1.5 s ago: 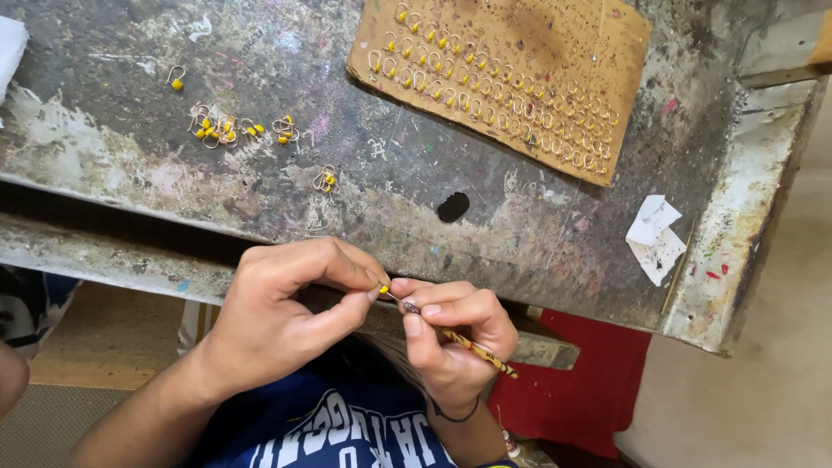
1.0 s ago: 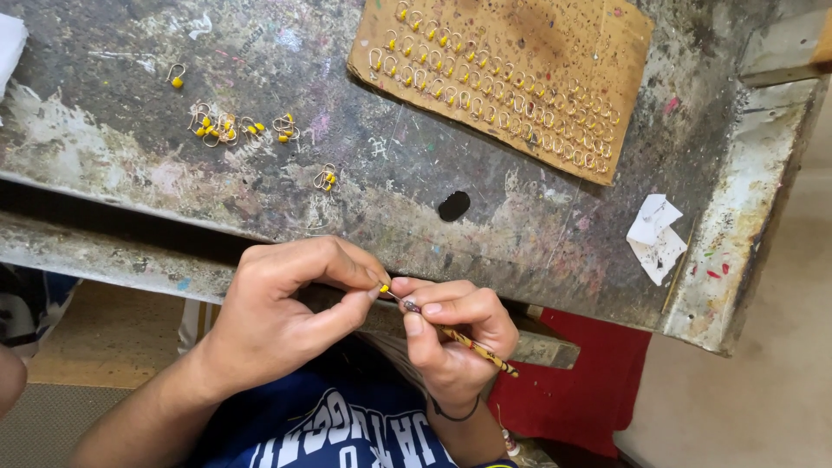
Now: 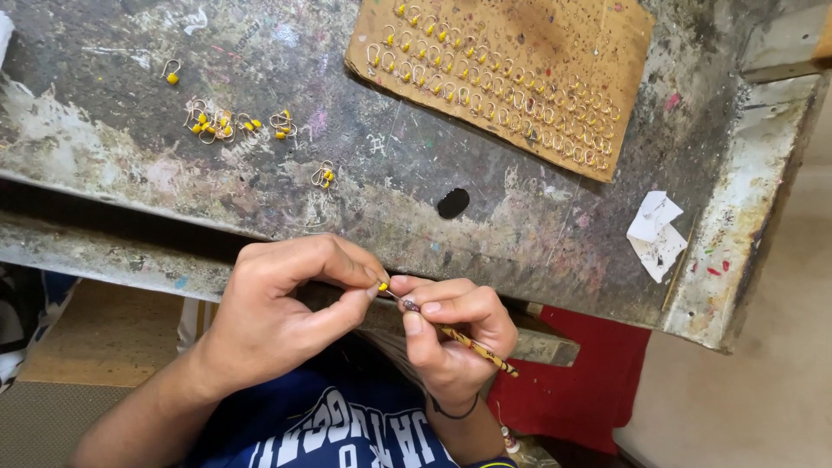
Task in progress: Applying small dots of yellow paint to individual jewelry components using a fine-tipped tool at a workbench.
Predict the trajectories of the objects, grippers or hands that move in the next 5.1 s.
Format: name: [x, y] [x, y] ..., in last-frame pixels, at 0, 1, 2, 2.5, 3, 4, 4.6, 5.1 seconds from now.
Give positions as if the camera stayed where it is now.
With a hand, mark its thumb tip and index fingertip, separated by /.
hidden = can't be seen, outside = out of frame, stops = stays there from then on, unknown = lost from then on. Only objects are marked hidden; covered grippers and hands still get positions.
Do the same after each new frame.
fine-tipped tool with yellow patterned handle: [458, 337] [457, 337] [476, 345] [670, 294] [672, 347] [682, 358] [640, 363] [600, 351]
hook earring with yellow bead: [382, 286] [382, 287] [385, 289] [607, 162] [583, 83] hidden [568, 83] [568, 83]
left hand: [373, 287]/[366, 292] [372, 287]/[365, 292] [369, 286]/[373, 295] [517, 150]/[529, 146] [547, 55]/[545, 72] unknown
right hand: [409, 311]/[432, 316] [411, 312]/[431, 317] [437, 328]/[464, 325] [663, 255]/[677, 267] [657, 310]/[661, 307] [668, 324]/[669, 325] [615, 322]/[625, 328] [569, 314]/[584, 318]

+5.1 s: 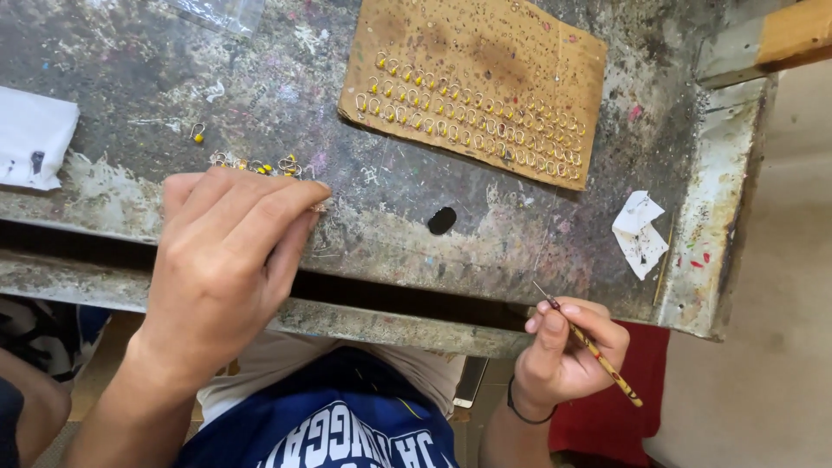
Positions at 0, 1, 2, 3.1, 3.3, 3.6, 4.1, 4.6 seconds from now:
fine-tipped tool with yellow patterned handle: [589, 344] [526, 267] [525, 265] [452, 345] stops
hook earring with yellow bead: [321, 205] hidden [385, 301] stops
left hand: [318, 199]/[321, 196] [348, 286]/[354, 293] [377, 300]/[378, 310] stops
right hand: [558, 312]/[573, 315] [493, 244]/[496, 246] [495, 242]/[498, 243] [409, 321]/[429, 328] stops

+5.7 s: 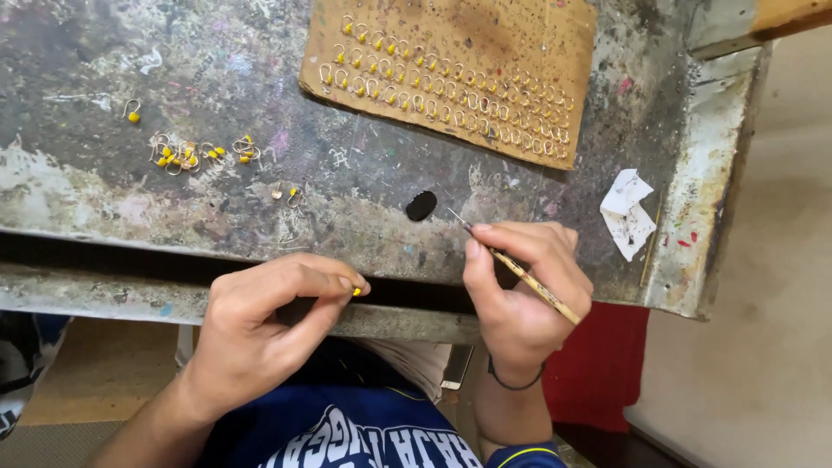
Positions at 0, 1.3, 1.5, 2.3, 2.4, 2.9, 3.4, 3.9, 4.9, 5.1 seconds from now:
fine-tipped tool with yellow patterned handle: [516, 268] [436, 335] [435, 332] [434, 330] [434, 331] [434, 331] [432, 330] [539, 277] [522, 285] [448, 346]
right hand: [474, 234]/[478, 238] [386, 315]/[407, 319] [387, 312]/[408, 315] [384, 309]/[405, 313] [384, 310]/[406, 313] [385, 310]/[406, 313] [385, 309]/[405, 312] [496, 242]/[501, 242] [475, 252]/[487, 253] [413, 327]/[433, 325]

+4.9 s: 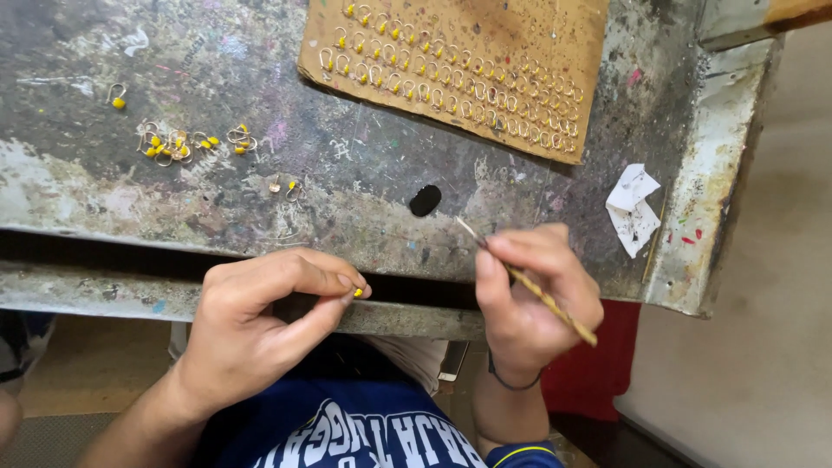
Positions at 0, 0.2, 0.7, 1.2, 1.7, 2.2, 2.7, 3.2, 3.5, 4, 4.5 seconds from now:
fine-tipped tool with yellow patterned handle: [528, 283] [451, 346] [434, 334] stops
right hand: [479, 249]/[492, 250] [414, 326]/[435, 324] [386, 316]/[407, 318] stops

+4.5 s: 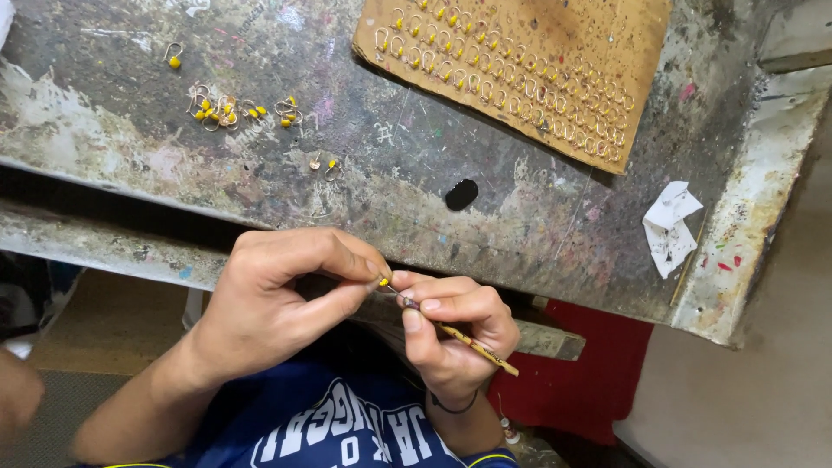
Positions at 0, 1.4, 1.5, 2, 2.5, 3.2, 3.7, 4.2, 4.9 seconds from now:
fine-tipped tool with yellow patterned handle: [455, 333] [650, 336] [657, 340] [657, 337] [698, 364] [651, 350] [549, 254] [543, 250] [576, 334]
hook earring with yellow bead: [383, 281] [548, 63] [558, 50] [572, 63] [565, 61] stops
hook earring with yellow bead: [315, 164] [315, 164] [315, 164] [315, 164] hidden hidden hidden [396, 276] [390, 279]
right hand: [410, 308]/[428, 313] [634, 299]/[643, 306] [633, 296]/[641, 302] [635, 292]/[640, 298] [689, 325]/[683, 332] [628, 309]/[635, 311] [516, 227]/[520, 228] [513, 224]/[515, 224] [540, 297]/[550, 295]

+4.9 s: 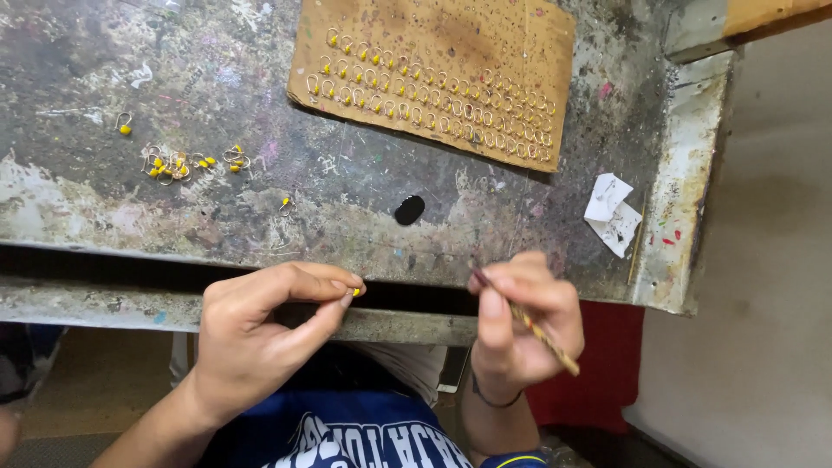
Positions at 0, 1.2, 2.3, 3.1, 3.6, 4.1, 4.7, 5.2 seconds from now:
fine-tipped tool with yellow patterned handle: [523, 316] [431, 335] [427, 336] [481, 337] [486, 249] [508, 318] [431, 336] [429, 332]
right hand: [489, 288]/[496, 285] [383, 309]/[408, 317] [382, 310]/[404, 318] [434, 297]/[452, 298] [450, 221]/[450, 224] [462, 280]/[473, 280] [382, 313]/[403, 317] [381, 309]/[402, 315]

